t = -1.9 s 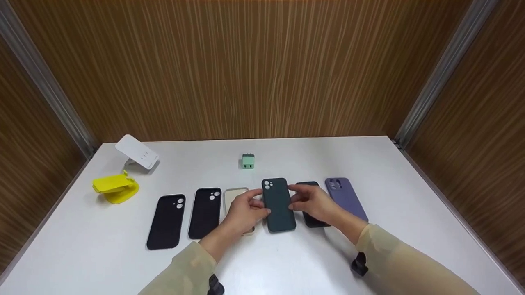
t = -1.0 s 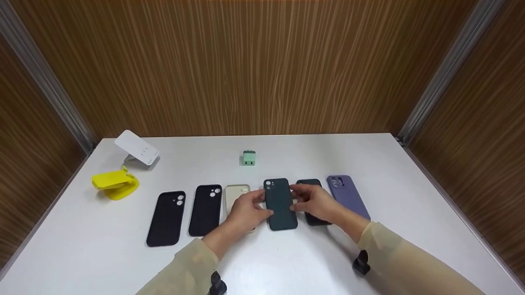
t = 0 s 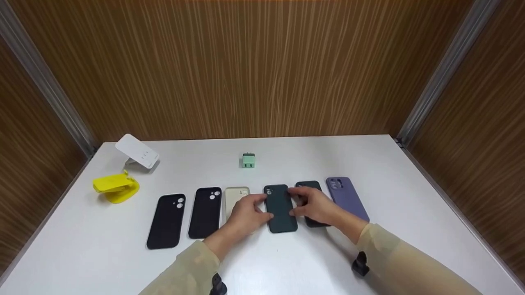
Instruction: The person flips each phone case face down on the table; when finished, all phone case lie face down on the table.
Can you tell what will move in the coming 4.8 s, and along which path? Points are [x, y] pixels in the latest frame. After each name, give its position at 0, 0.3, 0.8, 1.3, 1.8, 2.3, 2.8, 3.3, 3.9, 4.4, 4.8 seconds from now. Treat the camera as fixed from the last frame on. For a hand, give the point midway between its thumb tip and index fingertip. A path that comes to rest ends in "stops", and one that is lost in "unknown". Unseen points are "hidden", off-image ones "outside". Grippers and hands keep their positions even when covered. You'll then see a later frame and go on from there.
left hand: [274, 204] [272, 201] [254, 190] [231, 194] [232, 199] [235, 203] [236, 204] [235, 204] [233, 204] [231, 199] [233, 198]
right hand: [293, 200] [294, 199] [294, 195] [266, 193] [252, 200] [252, 204] stops

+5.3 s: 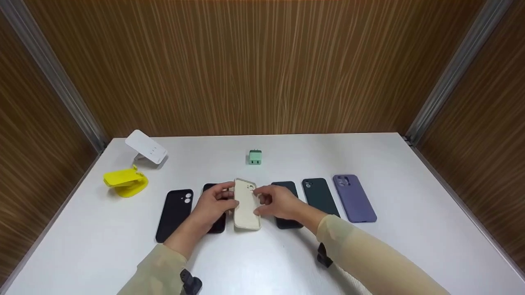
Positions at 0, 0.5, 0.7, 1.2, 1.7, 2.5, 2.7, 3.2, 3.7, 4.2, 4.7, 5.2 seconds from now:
cream phone case: [246, 204] [247, 204] [247, 204] [248, 204] [250, 201] [263, 201] [263, 200] [266, 199] [259, 196] [255, 201] stops
left hand: [242, 192] [242, 192] [242, 192] [245, 190] [250, 186] [269, 193] [271, 194] [270, 194] [258, 186] [251, 188] stops
right hand: [258, 201] [258, 201] [257, 201] [258, 200] [260, 193] [263, 184] [265, 183] [271, 180] [270, 178] [269, 189] stops

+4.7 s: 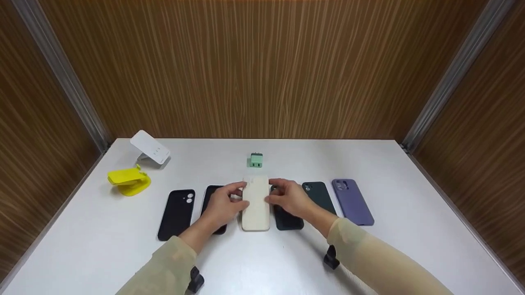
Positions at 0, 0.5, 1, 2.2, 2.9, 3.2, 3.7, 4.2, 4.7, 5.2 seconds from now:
left hand: [252, 191] [251, 192] [251, 194] [251, 196] [251, 197] [249, 191] [222, 183] [210, 190] [210, 196] [210, 198]
right hand: [271, 188] [271, 190] [270, 193] [268, 196] [268, 196] [268, 195] [260, 187] [234, 192] [229, 201] [229, 204]

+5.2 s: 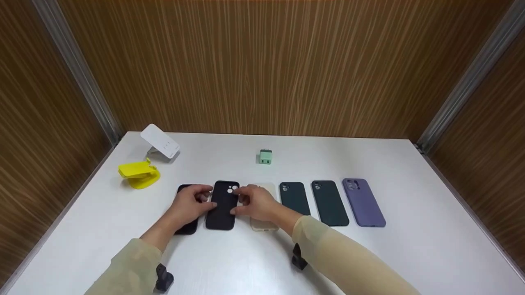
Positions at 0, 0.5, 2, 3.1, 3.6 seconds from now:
black phone case with diagonal camera holes: [222, 205] [223, 205] [224, 203] [227, 201] [232, 200]
left hand: [218, 193] [218, 194] [220, 189] [225, 186] [230, 183]

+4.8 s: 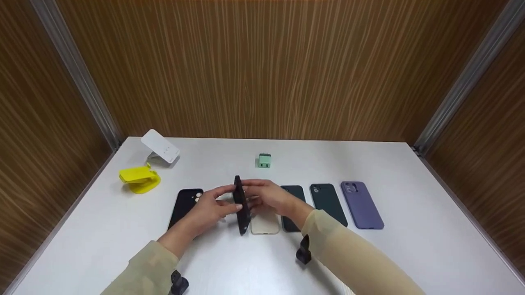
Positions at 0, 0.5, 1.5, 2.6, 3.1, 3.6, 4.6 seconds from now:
black phone case with diagonal camera holes: [241, 205] [242, 203] [230, 198] [227, 206] [228, 208] stops
left hand: [245, 193] [245, 195] [227, 186] [225, 193] [225, 195] stops
right hand: [244, 186] [247, 186] [247, 183] [246, 192] [245, 195] stops

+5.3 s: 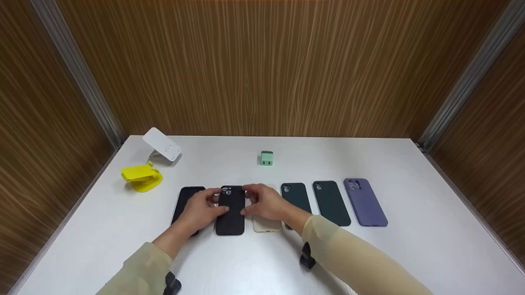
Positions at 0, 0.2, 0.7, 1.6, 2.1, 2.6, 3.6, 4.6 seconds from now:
left hand: [229, 196] [228, 194] [201, 183] [187, 196] [186, 196] [186, 197] [183, 196] [192, 190]
right hand: [247, 198] [247, 198] [246, 189] [205, 196] [205, 201] [205, 204] [203, 202] [206, 207]

